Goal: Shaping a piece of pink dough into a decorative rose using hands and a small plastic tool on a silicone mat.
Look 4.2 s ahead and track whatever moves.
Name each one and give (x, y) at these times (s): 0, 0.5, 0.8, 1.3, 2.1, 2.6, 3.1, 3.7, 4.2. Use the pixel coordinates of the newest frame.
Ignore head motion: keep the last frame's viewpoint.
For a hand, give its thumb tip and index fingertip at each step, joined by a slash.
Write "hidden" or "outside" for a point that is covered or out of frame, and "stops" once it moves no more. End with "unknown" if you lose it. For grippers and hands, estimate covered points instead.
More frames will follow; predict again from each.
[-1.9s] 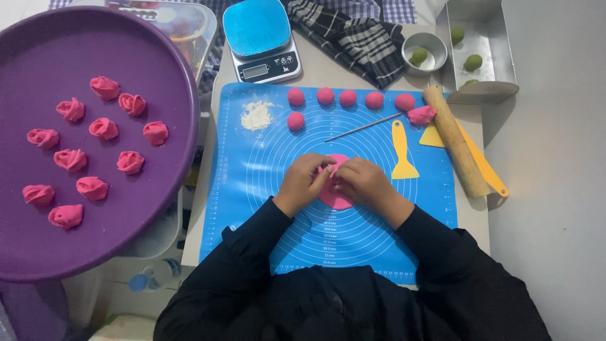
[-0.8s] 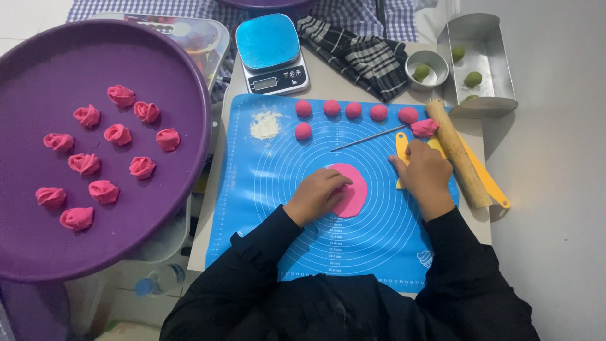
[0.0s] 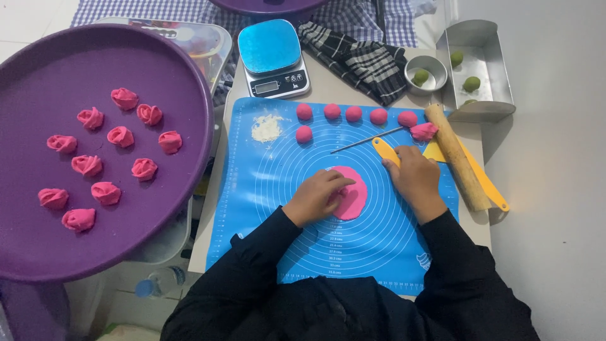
small yellow plastic scraper: (393, 159) (389, 160) (389, 157) (394, 151) (404, 149) (406, 148) (407, 148) (398, 153) (389, 156)
left hand: (341, 196)/(352, 185) (340, 194)/(347, 188) (340, 196)/(347, 188) (345, 200)/(349, 186) (347, 212)/(351, 167) (348, 214)/(351, 168) (342, 202)/(351, 182) (342, 200)/(351, 188) (340, 196)/(340, 190)
right hand: (386, 159)/(397, 151) (381, 157)/(389, 154) (382, 152)/(390, 151) (388, 151)/(392, 155) (403, 147)/(402, 153) (404, 148)/(403, 154) (404, 148)/(400, 161) (386, 151)/(395, 149) (376, 159)/(379, 159)

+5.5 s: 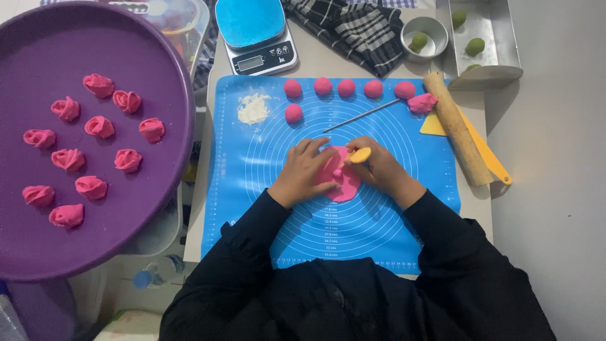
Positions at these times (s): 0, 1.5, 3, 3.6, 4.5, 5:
small yellow plastic scraper: (354, 158) (350, 151) (378, 140) (360, 163) (365, 163) (385, 153)
left hand: (339, 187)/(339, 151) (338, 181)/(341, 157) (339, 184)/(345, 160) (341, 187)/(343, 155) (339, 175)/(340, 165) (338, 182)/(339, 161)
right hand: (344, 162)/(347, 148) (340, 159)/(338, 147) (361, 144)/(369, 123) (351, 170)/(361, 172) (357, 168)/(364, 170) (378, 163)/(387, 162)

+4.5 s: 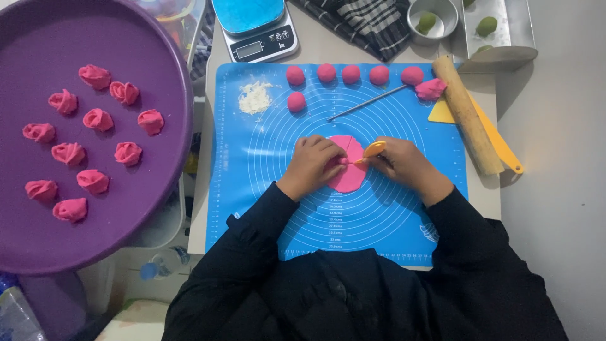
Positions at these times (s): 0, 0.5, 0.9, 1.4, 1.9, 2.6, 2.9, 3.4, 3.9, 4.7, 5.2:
small yellow plastic scraper: (369, 153) (391, 143) (416, 118) (417, 107) (407, 114) (407, 115) (412, 116) (340, 131) (339, 141) (330, 142) (326, 142)
left hand: (343, 166)/(344, 156) (342, 173)/(342, 152) (346, 182)/(335, 139) (327, 150)/(329, 133) (327, 151)/(333, 140) (328, 141)/(327, 140) (324, 140)/(323, 138) (313, 139)/(313, 134) (314, 139)/(315, 132) (320, 150)/(325, 127) (334, 152)/(336, 130)
right hand: (361, 159)/(369, 161) (383, 153)/(392, 152) (402, 120)/(401, 122) (408, 117)/(402, 102) (394, 121)/(399, 117) (395, 121)/(398, 114) (398, 123)/(403, 108) (331, 141)/(329, 123) (331, 151)/(327, 139) (325, 154)/(329, 151) (326, 153)/(328, 144)

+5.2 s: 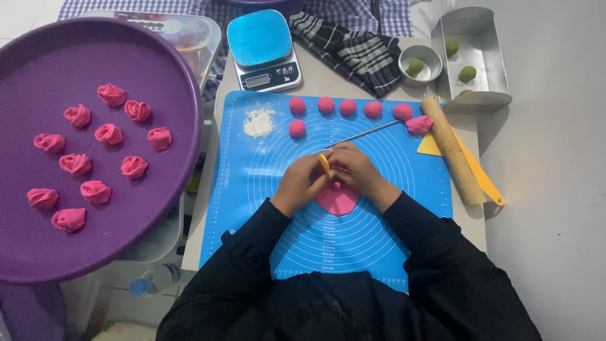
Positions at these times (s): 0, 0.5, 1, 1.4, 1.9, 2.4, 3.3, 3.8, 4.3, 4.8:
small yellow plastic scraper: (324, 165) (324, 160) (314, 152) (311, 156) (346, 172) (374, 195) (356, 197) (355, 203) (357, 214) (362, 234)
left hand: (331, 174)/(334, 154) (330, 170)/(327, 160) (321, 158)/(314, 147) (319, 155)/(317, 147) (336, 179)/(336, 169) (331, 186)/(338, 178) stops
right hand: (323, 175)/(326, 167) (331, 173)/(336, 148) (330, 169)/(334, 147) (330, 167)/(335, 147) (336, 177)/(325, 165) (363, 203)/(370, 187) (344, 206)/(345, 192) (345, 210)/(345, 198) (345, 223)/(348, 211) (355, 240)/(353, 229)

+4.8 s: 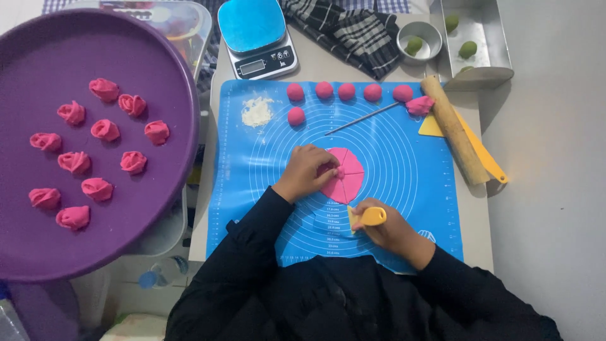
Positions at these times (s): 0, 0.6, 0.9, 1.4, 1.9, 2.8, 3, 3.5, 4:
small yellow plastic scraper: (365, 218) (368, 144) (363, 158) (323, 152) (326, 166) (325, 178) (321, 179) (304, 185) (339, 151)
left hand: (337, 171)/(337, 166) (342, 175)/(344, 156) (342, 169)/(332, 142) (325, 162)/(318, 166) (327, 175)/(330, 172) (325, 181)/(327, 182) (322, 182)/(324, 183) (309, 184)/(303, 191) (345, 173)/(338, 147)
right hand: (358, 224)/(356, 214) (358, 153)/(361, 128) (344, 162)/(349, 147) (368, 147)/(369, 131) (365, 133)/(367, 122) (356, 135)/(358, 126) (355, 136)/(357, 127) (354, 137)/(356, 128) (343, 178)/(344, 149)

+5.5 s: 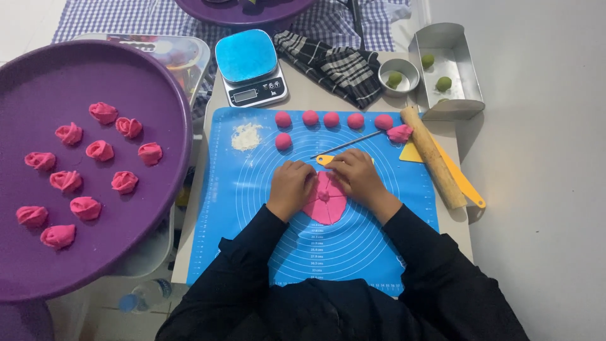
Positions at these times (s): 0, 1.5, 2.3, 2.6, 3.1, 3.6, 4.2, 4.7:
left hand: (315, 177)/(314, 175) (316, 180)/(317, 178) (310, 187)/(320, 171) (314, 187)/(322, 171) (316, 186)/(316, 184) (312, 192)/(314, 188) (313, 198)/(313, 196) (313, 202)/(313, 200)
right hand: (328, 173)/(327, 168) (326, 176)/(325, 174) (328, 178)/(323, 168) (327, 179)/(326, 175) (330, 179)/(324, 179) stops

